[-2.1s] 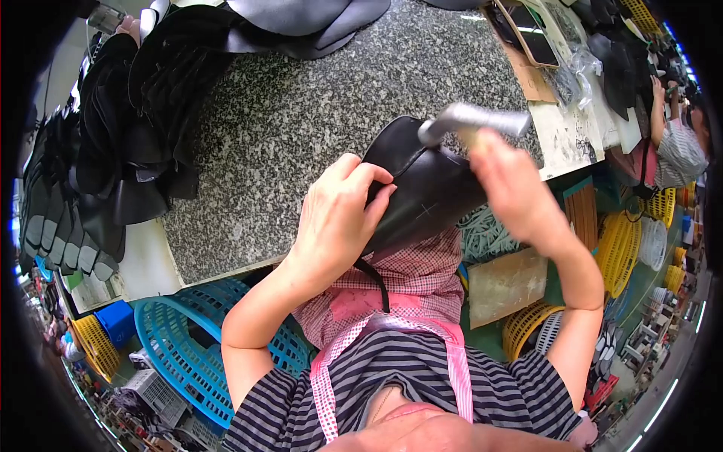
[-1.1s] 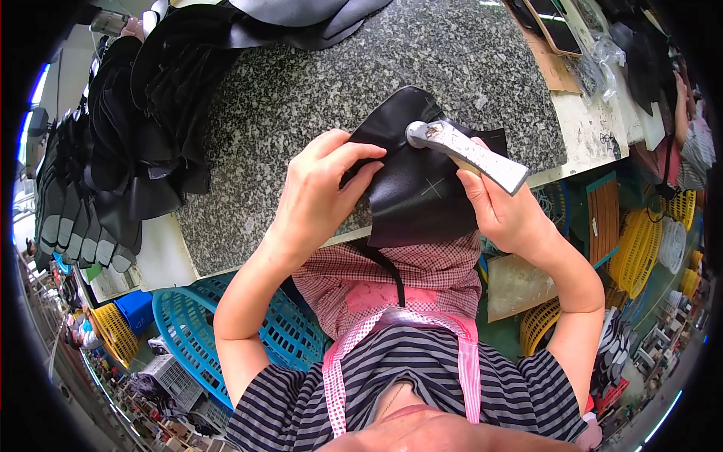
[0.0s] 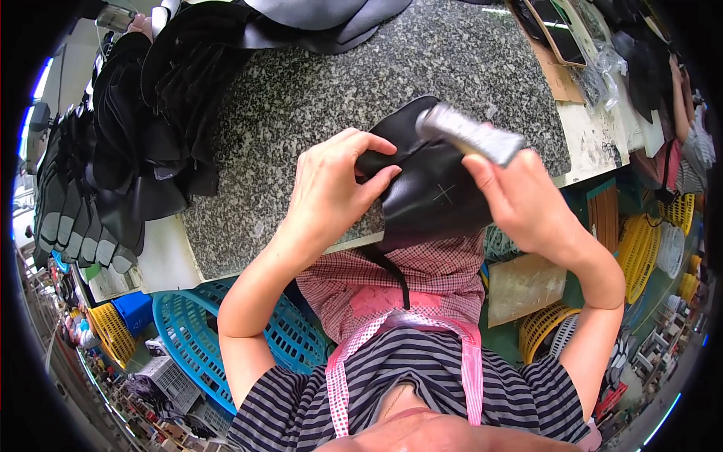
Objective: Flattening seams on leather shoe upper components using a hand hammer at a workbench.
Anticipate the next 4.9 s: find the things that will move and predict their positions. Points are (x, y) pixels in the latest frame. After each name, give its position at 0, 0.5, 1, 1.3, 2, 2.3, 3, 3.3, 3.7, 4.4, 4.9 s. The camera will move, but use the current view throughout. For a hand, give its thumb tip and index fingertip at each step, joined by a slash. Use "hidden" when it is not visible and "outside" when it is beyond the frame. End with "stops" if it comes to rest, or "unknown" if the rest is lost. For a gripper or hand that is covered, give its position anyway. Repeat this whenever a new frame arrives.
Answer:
metal hammer with wooden handle: (470, 138) (464, 163) (455, 147) (457, 145) (444, 174) (448, 168) (432, 180) (446, 183) (448, 186) stops
black leather shoe upper: (429, 179) (434, 181) (428, 177) (428, 177) (417, 181) (420, 182) (424, 175) (432, 141) stops
left hand: (390, 169)/(386, 147) (384, 179)/(385, 164) (380, 188)/(377, 166) (379, 187)/(370, 164) (370, 192)/(368, 177) (366, 188)/(362, 162) (371, 187)/(365, 159) (377, 184)/(359, 163) (353, 170)/(353, 160) (361, 175)/(356, 155) (353, 175)/(356, 167)
right hand: (473, 161)/(470, 147) (465, 191)/(456, 173) (451, 170)/(440, 151) (454, 164)/(440, 145) (447, 194)/(440, 179) (446, 188)/(437, 174) (439, 197)/(426, 177) (459, 207)/(447, 186) (450, 209)/(441, 191) (452, 210)/(445, 192) (445, 215)/(437, 184)

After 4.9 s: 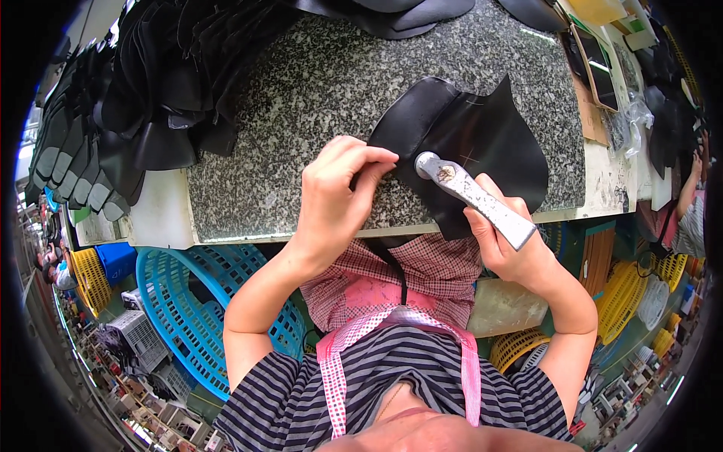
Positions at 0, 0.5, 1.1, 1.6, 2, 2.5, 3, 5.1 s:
metal hammer with wooden handle: (474, 198) (474, 190) (466, 164) (471, 156) (468, 159) (486, 144) (443, 168) (368, 154)
black leather shoe upper: (465, 147) (471, 147) (473, 135) (468, 134) (472, 133) (455, 155) (468, 132) (209, 312)
left hand: (382, 164)/(388, 156) (404, 182)/(389, 144) (413, 186)/(391, 140) (389, 155)/(395, 146) (409, 174)/(394, 147) (408, 177)/(388, 140) (408, 183)/(388, 137) (188, 343)/(193, 326)
right hand: (462, 222)/(460, 191) (472, 211)/(462, 196) (471, 193)/(464, 169) (463, 175)/(447, 145) (462, 180)/(446, 154) (478, 169)/(481, 157) (450, 188)/(448, 179) (347, 188)/(351, 190)

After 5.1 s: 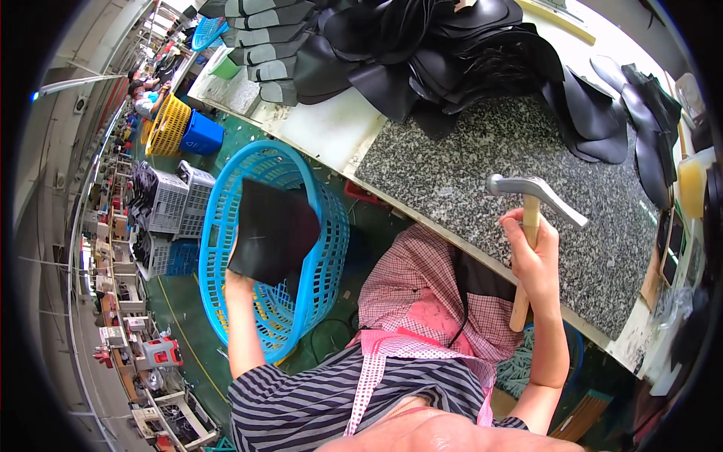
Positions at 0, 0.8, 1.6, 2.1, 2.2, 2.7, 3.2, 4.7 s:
metal hammer with wooden handle: (531, 209) (582, 252) (619, 160) (639, 194) (637, 226) (574, 288) (571, 293) (602, 270)
black leather shoe upper: (590, 107) (603, 105) (600, 126) (536, 254) (544, 255) (534, 265) stops
left hand: (234, 237)/(250, 229) (577, 86)/(585, 58) (587, 90)/(591, 90) (519, 288)/(529, 257) (528, 263)/(549, 227) (541, 241)/(558, 224) (540, 242)/(543, 230) (527, 241)/(534, 223)
right hand: (506, 221)/(503, 224) (565, 253)/(558, 257) (618, 164)/(610, 175) (635, 201)/(621, 208) (631, 230)/(617, 233) (566, 299)/(566, 287) (560, 302)/(563, 293) (582, 275)/(585, 264)

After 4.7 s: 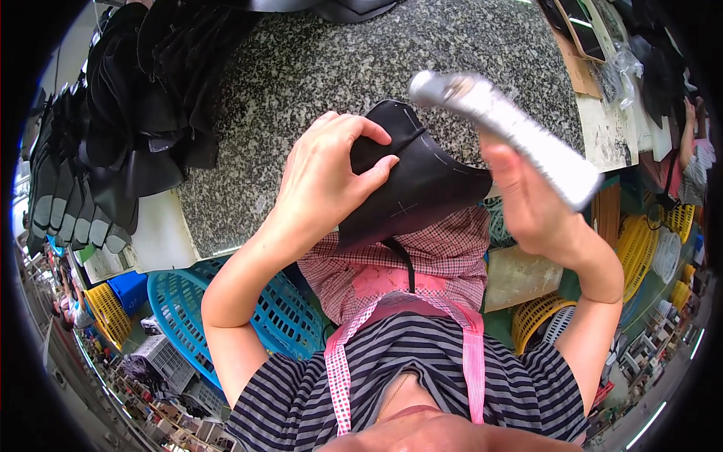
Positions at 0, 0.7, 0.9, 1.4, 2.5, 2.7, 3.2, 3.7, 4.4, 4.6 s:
metal hammer with wooden handle: (503, 130) (486, 139) (469, 142) (462, 159) (437, 177) (433, 155) (430, 172) (446, 134) stops
black leather shoe upper: (407, 181) (402, 180) (396, 183) (393, 182) (378, 185) (379, 182) (379, 183) (432, 140) stops
left hand: (384, 162)/(374, 138) (372, 174)/(359, 159) (368, 176)/(354, 162) (354, 183)/(345, 170) (343, 175)/(341, 162) (344, 174)/(342, 159) (344, 174)/(342, 156) (387, 162)/(383, 150) (372, 169)/(371, 154) (370, 168)/(363, 154)
right hand: (478, 157)/(472, 139) (465, 165)/(457, 150) (460, 180)/(444, 159) (451, 190)/(441, 182) (436, 200)/(421, 173) (437, 181)/(425, 161) (431, 199)/(423, 171) (440, 158)/(431, 143) (441, 157)/(428, 136) (440, 158)/(425, 135)

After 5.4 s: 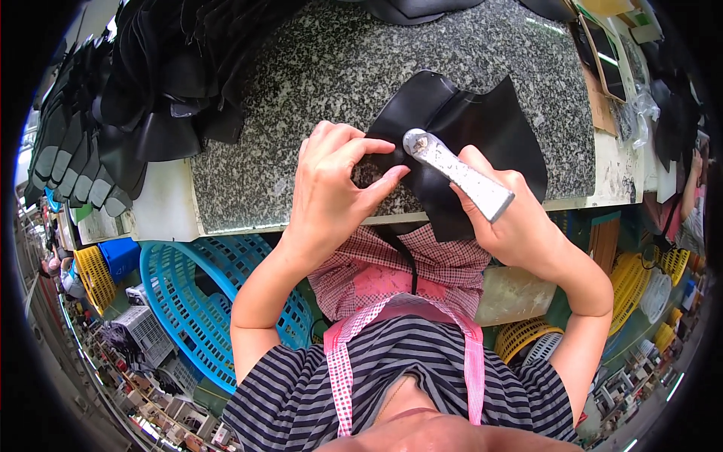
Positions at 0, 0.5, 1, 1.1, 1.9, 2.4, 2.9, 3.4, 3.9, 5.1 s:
metal hammer with wooden handle: (456, 173) (461, 166) (478, 193) (475, 195) (470, 183) (475, 187) (516, 130) (530, 89) (408, 119) (282, 250)
black leather shoe upper: (463, 141) (462, 137) (465, 136) (464, 136) (467, 136) (469, 131) (457, 150) (449, 146) (358, 217) (302, 335)
left hand: (396, 172)/(384, 147) (402, 183)/(386, 143) (405, 176)/(389, 141) (397, 171)/(389, 143) (410, 183)/(391, 143) (411, 182)/(390, 140) (411, 188)/(387, 130) (422, 114)/(413, 114) (293, 181)/(340, 176) (271, 315)/(294, 296)
right hand: (461, 189)/(461, 176) (463, 183)/(469, 180) (477, 218)/(463, 196) (476, 215)/(469, 194) (473, 205)/(467, 194) (466, 210)/(470, 179) (499, 158)/(490, 132) (480, 128)/(491, 109) (368, 221)/(373, 106) (288, 310)/(279, 253)

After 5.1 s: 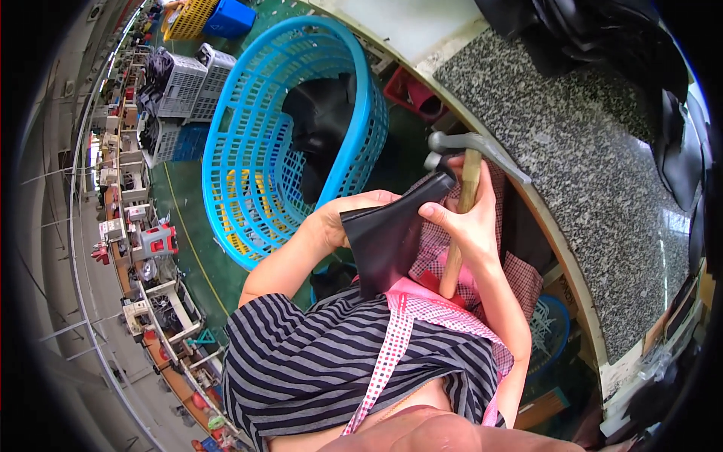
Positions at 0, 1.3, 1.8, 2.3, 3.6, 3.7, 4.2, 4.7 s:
metal hammer with wooden handle: (471, 165) (464, 190) (450, 191) (457, 189) (464, 193) (463, 193) (456, 193) (450, 193)
black leather shoe upper: (386, 235) (397, 210) (403, 208) (403, 216) (402, 219) (399, 222) (380, 227) (367, 230)
left hand: (384, 192)/(414, 201) (382, 207)/(383, 197) (401, 210)/(395, 196) (401, 214)/(394, 206) (374, 204)/(350, 178) (386, 205)/(383, 218) (372, 203)/(375, 226) (351, 201)/(348, 221)
right hand: (416, 207)/(453, 162) (421, 216)/(449, 195) (411, 223)/(434, 198) (422, 215)/(440, 189) (428, 217)/(446, 199) (426, 219)/(444, 198) (421, 220)/(437, 193) (425, 210)/(435, 197)

